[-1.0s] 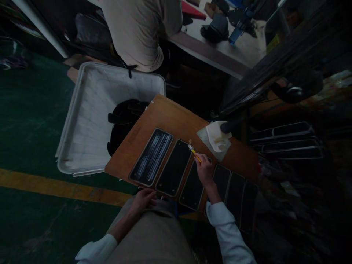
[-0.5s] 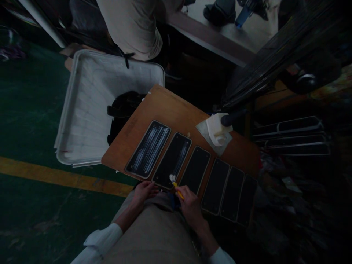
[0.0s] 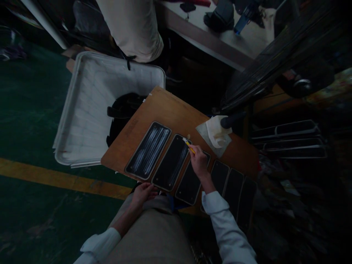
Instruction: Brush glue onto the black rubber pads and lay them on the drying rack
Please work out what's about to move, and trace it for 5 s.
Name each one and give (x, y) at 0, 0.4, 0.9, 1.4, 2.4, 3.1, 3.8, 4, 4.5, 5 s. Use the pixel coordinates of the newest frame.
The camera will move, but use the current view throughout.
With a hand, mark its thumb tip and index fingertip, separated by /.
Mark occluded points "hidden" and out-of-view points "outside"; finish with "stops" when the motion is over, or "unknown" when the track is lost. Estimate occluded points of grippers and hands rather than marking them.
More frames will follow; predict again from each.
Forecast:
yellow-handled glue brush: (189, 146) (169, 191) (183, 148) (169, 183) (215, 165) (216, 182) (208, 199) (214, 168) (196, 213) (203, 172)
left hand: (155, 183)/(153, 186) (155, 183)/(153, 185) (154, 184)/(153, 185) (155, 185)/(153, 186) (179, 197)/(177, 199) stops
right hand: (190, 150)/(187, 147) (171, 195)/(168, 191) (182, 152)/(180, 149) (170, 188)/(166, 184) (216, 170)/(213, 166) (218, 189)/(214, 184) (210, 205)/(205, 200) (214, 174)/(211, 170) (200, 218)/(195, 213) (203, 179)/(200, 174)

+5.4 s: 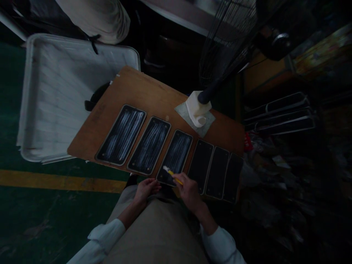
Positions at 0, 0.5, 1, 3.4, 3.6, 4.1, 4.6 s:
yellow-handled glue brush: (173, 175) (202, 168) (219, 155) (216, 152) (205, 167) (210, 160) (207, 185)
left hand: (158, 181)/(156, 181) (157, 183)/(156, 185) (193, 191)/(191, 193) (191, 191)/(188, 193) stops
right hand: (174, 182)/(171, 178) (205, 175)/(201, 170) (220, 161)/(217, 157) (218, 158)/(214, 154) (207, 174)/(203, 170) (212, 169)/(208, 165) (212, 187)/(208, 186)

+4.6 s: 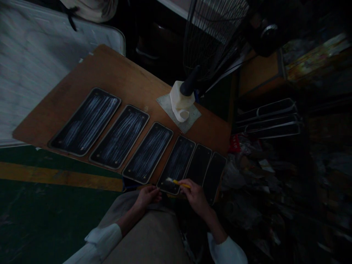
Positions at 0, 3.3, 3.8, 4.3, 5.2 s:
yellow-handled glue brush: (178, 183) (205, 124) (223, 160) (225, 166) (220, 172)
left hand: (163, 187)/(159, 191) (160, 186)/(156, 188) (177, 198)/(175, 200) (185, 195)/(185, 198) (187, 195)/(185, 197)
right hand: (183, 185)/(178, 183) (216, 126)/(215, 129) (234, 167)/(232, 164) (230, 172)/(226, 167) (222, 177)/(218, 173)

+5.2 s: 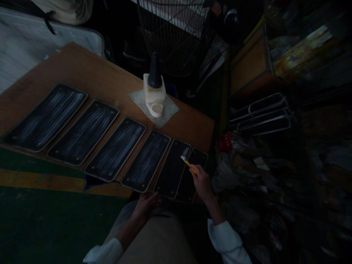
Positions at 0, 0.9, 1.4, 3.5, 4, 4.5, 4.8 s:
yellow-handled glue brush: (189, 165) (182, 179) (185, 169) (168, 201) (189, 159) (179, 204) (201, 182)
right hand: (191, 170)/(188, 166) (185, 185)/(180, 180) (188, 176)/(183, 171) (172, 204)/(168, 201) (190, 165)/(186, 161) (182, 211)/(178, 207) (205, 189)/(201, 184)

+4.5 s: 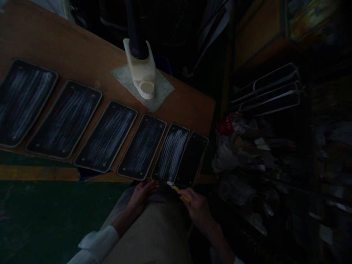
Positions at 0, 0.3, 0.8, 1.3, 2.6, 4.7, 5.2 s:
yellow-handled glue brush: (178, 191) (200, 167) (215, 147) (201, 178) (198, 185) (183, 131) (178, 129)
left hand: (155, 181)/(153, 181) (156, 182)/(155, 180) (178, 185)/(176, 186) (180, 185)/(179, 184) (181, 184)/(179, 187) (167, 181)/(166, 184) (165, 180)/(164, 183)
right hand: (182, 197)/(177, 193) (205, 174)/(201, 170) (217, 153)/(213, 149) (205, 186)/(200, 181) (202, 191)/(197, 187) (186, 136)/(181, 133) (182, 136)/(178, 133)

